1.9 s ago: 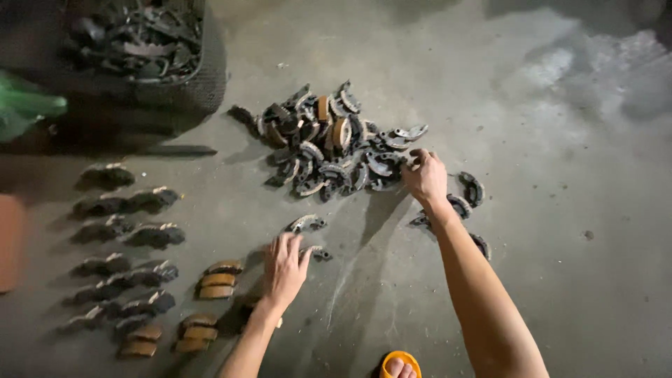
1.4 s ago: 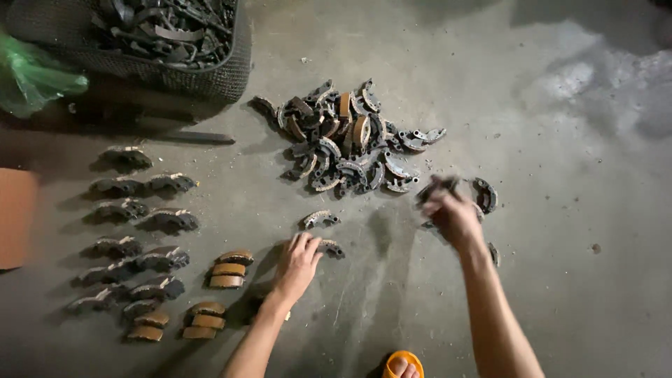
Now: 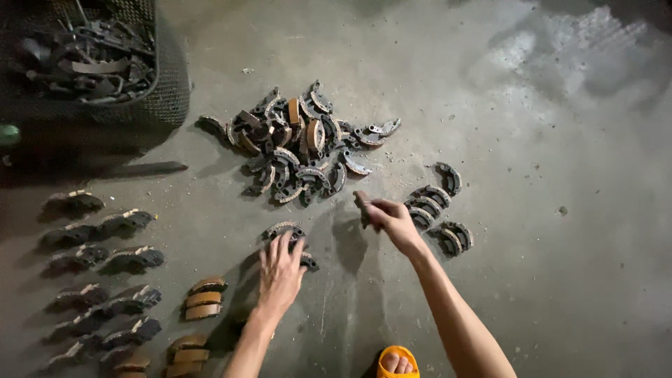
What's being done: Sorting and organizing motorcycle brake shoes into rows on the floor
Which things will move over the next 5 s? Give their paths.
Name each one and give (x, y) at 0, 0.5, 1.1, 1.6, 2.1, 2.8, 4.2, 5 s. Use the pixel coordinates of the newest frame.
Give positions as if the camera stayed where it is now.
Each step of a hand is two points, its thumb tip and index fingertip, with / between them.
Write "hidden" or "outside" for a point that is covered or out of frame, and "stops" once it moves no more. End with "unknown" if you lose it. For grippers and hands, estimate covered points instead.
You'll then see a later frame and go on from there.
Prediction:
dark curved brake shoe: (362, 208) (328, 245) (341, 251) stops
gray curved brake shoe: (386, 128) (386, 128) (386, 128) (394, 138) (417, 145) (343, 214) hidden hidden
dark curved brake shoe: hidden hidden hidden hidden hidden (316, 179) (341, 186) (386, 204)
left hand: (305, 265)/(301, 238) (333, 242)/(325, 251) (309, 275)/(302, 246) (305, 271)/(296, 246) (297, 267)/(288, 243) (274, 244)/(272, 234) (283, 239)/(277, 214) (302, 211)/(301, 202)
right hand: (368, 211)/(366, 207) (333, 257)/(341, 229) (355, 238)/(353, 223) (403, 150)/(407, 135) (427, 147)/(418, 136) (354, 218)/(355, 208) (341, 201)/(351, 184) (383, 222)/(398, 212)

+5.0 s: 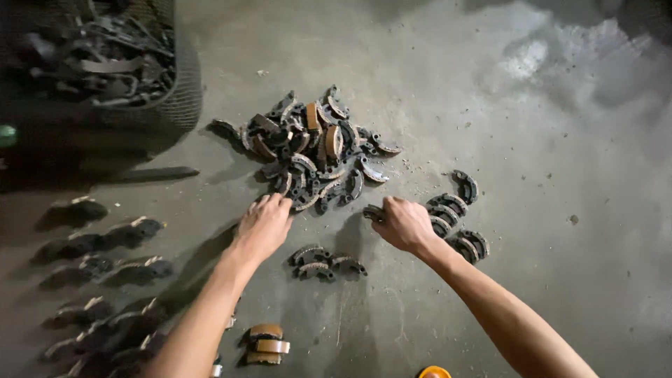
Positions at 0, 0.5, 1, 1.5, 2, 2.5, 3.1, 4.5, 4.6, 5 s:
dark curved brake shoe: (375, 214) (401, 144) (401, 144) (401, 144) (401, 144) (401, 144) (401, 144) (401, 144) (401, 144) hidden
brown-lined brake shoe: (332, 192) (318, 184) (319, 187) (377, 153) (368, 132) (391, 148) (391, 148) (391, 148) hidden hidden
silver curved brake shoe: (373, 171) (358, 164) (359, 163) (359, 163) (359, 163) (359, 163) (359, 163) hidden hidden hidden
gray curved brake shoe: hidden hidden hidden hidden (305, 218) (312, 221) (346, 216) (322, 256) stops
tan-lined brake shoe: (334, 142) (334, 142) (334, 142) (334, 142) (334, 142) (334, 142) (334, 142) (325, 202) (326, 199) (344, 168)
left hand: (287, 220)/(286, 209) (316, 204)/(318, 184) (318, 192)/(318, 179) (307, 183)/(306, 171) (294, 202)/(303, 207) (312, 209)/(308, 221) (303, 254)/(303, 234) (321, 211)/(319, 203) (324, 211)/(321, 201) (309, 186)/(315, 178)
right hand: (374, 226)/(389, 214) (358, 186)/(361, 168) (331, 196)/(336, 175) (373, 157)/(376, 145) (370, 147)/(367, 135) (334, 221)/(332, 191) (346, 223)/(342, 218) (341, 144)/(349, 139) (363, 143)/(368, 141) (390, 132)/(390, 129)

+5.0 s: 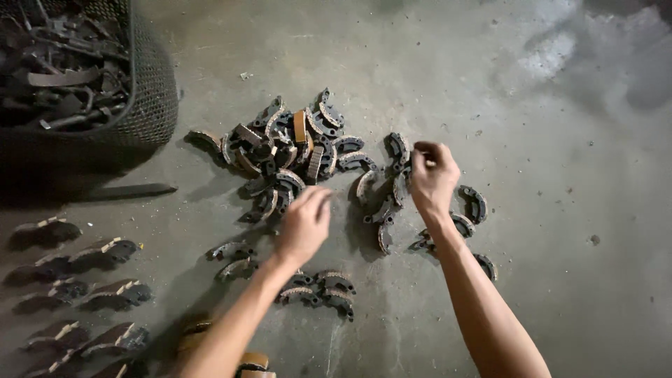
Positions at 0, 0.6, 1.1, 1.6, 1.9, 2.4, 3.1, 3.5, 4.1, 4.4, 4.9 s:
brown-lined brake shoe: hidden hidden (278, 194) (305, 203) (299, 210) (351, 196) hidden hidden hidden hidden hidden
gray curved brake shoe: hidden hidden hidden (356, 160) (367, 165) (390, 174) hidden hidden hidden hidden hidden
dark curved brake shoe: hidden hidden hidden hidden hidden hidden hidden (370, 200) (303, 233) (289, 267) (273, 275)
dark curved brake shoe: hidden hidden hidden hidden hidden hidden hidden hidden (297, 213) (294, 220) (322, 224)
left hand: (326, 203)/(334, 194) (287, 217)/(276, 204) (286, 199)/(274, 191) (303, 194)/(302, 184) (296, 200)/(302, 191) (338, 205)/(337, 189) (270, 190)/(272, 179) (318, 197)/(321, 172) (259, 232)/(259, 225) (286, 230)/(285, 222) (315, 226)/(315, 223)
right hand: (417, 151)/(417, 147) (356, 171)/(360, 167) (358, 166)/(362, 161) (357, 178)/(361, 148) (375, 178)/(372, 154) (402, 188)/(400, 158) (334, 200)/(336, 184) (348, 204)/(372, 193) (312, 241)/(310, 231) (308, 261)/(304, 254) (330, 235)/(322, 219)

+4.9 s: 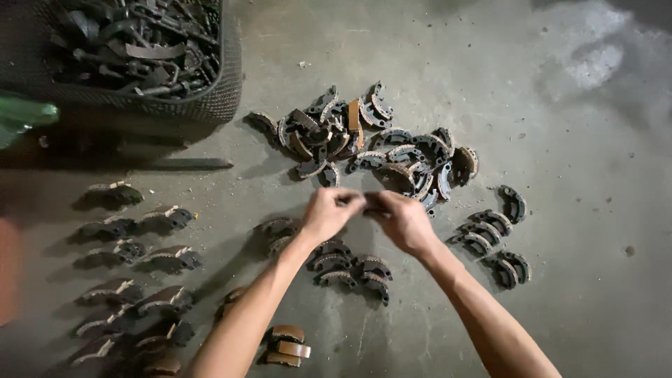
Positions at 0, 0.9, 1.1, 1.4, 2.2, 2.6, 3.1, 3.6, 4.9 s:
dark curved brake shoe: (366, 202) (368, 210) (378, 209) (355, 242) (364, 250) stops
brown-lined brake shoe: hidden hidden hidden (409, 222) (376, 215) (380, 222) (442, 214) (369, 191) (352, 224)
silver curved brake shoe: hidden hidden hidden hidden (287, 135) (296, 127) (334, 172) (326, 192) hidden
left hand: (358, 204)/(357, 201) (348, 217)/(348, 210) (294, 189)/(289, 182) (300, 187)/(287, 164) (304, 159)/(304, 140) (297, 133)/(292, 130) (334, 179)/(334, 162) (329, 202)/(327, 178) (300, 165)/(292, 166)
right hand: (373, 213)/(367, 197) (360, 209)/(369, 183) (371, 230)/(369, 208) (360, 242)/(356, 234) (369, 229)/(370, 201) (372, 234)/(376, 217) (429, 222)/(436, 209) (368, 202)/(370, 190) (352, 223)/(349, 215)

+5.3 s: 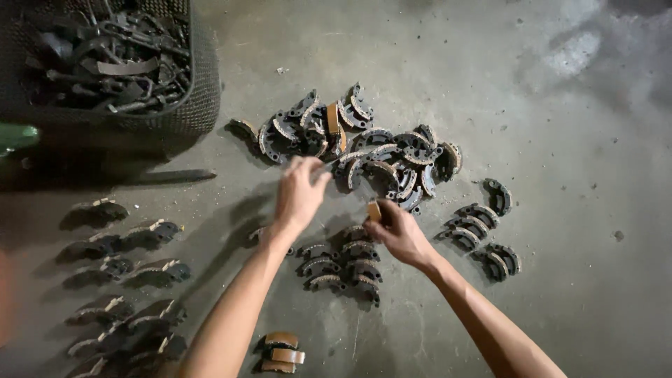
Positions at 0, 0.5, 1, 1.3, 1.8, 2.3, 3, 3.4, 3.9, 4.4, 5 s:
dark curved brake shoe: hidden hidden hidden hidden hidden (348, 116) (367, 168) (334, 246) (315, 267) stops
gray curved brake shoe: hidden hidden hidden hidden hidden hidden hidden hidden (292, 140) (361, 184) (340, 311)
brown-lined brake shoe: (375, 212) (422, 241) stops
left hand: (332, 177)/(324, 169) (331, 183)/(317, 178) (333, 177)/(332, 166) (317, 169)/(319, 162) (334, 176)/(337, 168) (326, 181)/(333, 165) (349, 171)/(343, 159) (287, 153)/(285, 138) (302, 146)/(305, 146) (344, 187)/(351, 170) (299, 218)/(308, 208)
right hand: (361, 228)/(368, 205) (390, 184)/(394, 164) (404, 186)/(413, 157) (414, 203)/(419, 165) (400, 189)/(403, 162) (350, 129)/(350, 124) (358, 186)/(360, 172) (340, 247)/(341, 243) (359, 242)/(353, 236) (376, 195)/(374, 173) (345, 315)/(338, 302)

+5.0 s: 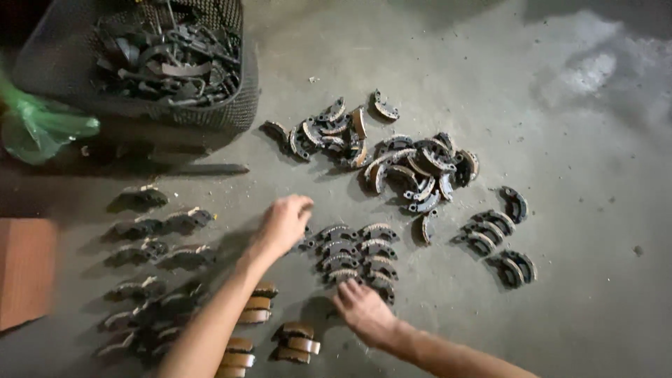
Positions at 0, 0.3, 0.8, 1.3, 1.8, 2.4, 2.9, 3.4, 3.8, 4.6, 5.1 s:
gray curved brake shoe: (344, 296) (340, 313) (331, 303) stops
dark curved brake shoe: hidden (294, 151) (294, 145) (397, 265) (416, 316) stops
brown-lined brake shoe: (424, 228) (424, 228) (424, 228) (424, 228) (402, 235) (441, 165) hidden hidden hidden hidden hidden
gray curved brake shoe: hidden hidden hidden (269, 154) (269, 154) (275, 156) (312, 178) (438, 280) (440, 288) (419, 298) (419, 298)
gray curved brake shoe: hidden hidden hidden hidden (313, 139) (313, 139) (313, 139) (313, 139) (305, 155) (336, 194) (400, 237)
left hand: (306, 212)/(314, 202) (308, 153)/(289, 154) (307, 157)/(299, 160) (368, 243)/(368, 233) (263, 188)/(261, 187) (286, 168)/(264, 163) (319, 188)/(323, 175) (301, 182)/(300, 171) (299, 150)/(295, 145) (320, 168)/(334, 174) (301, 146)/(301, 146)
right hand: (348, 309)/(342, 296) (339, 331)/(334, 317) (379, 266)/(376, 252) (393, 272)/(392, 264) (414, 248)/(402, 249) (458, 176)/(444, 162) (386, 197)/(383, 174) (436, 293)/(432, 269) (435, 301)/(432, 279) (415, 258)/(408, 248) (398, 247)/(394, 232)

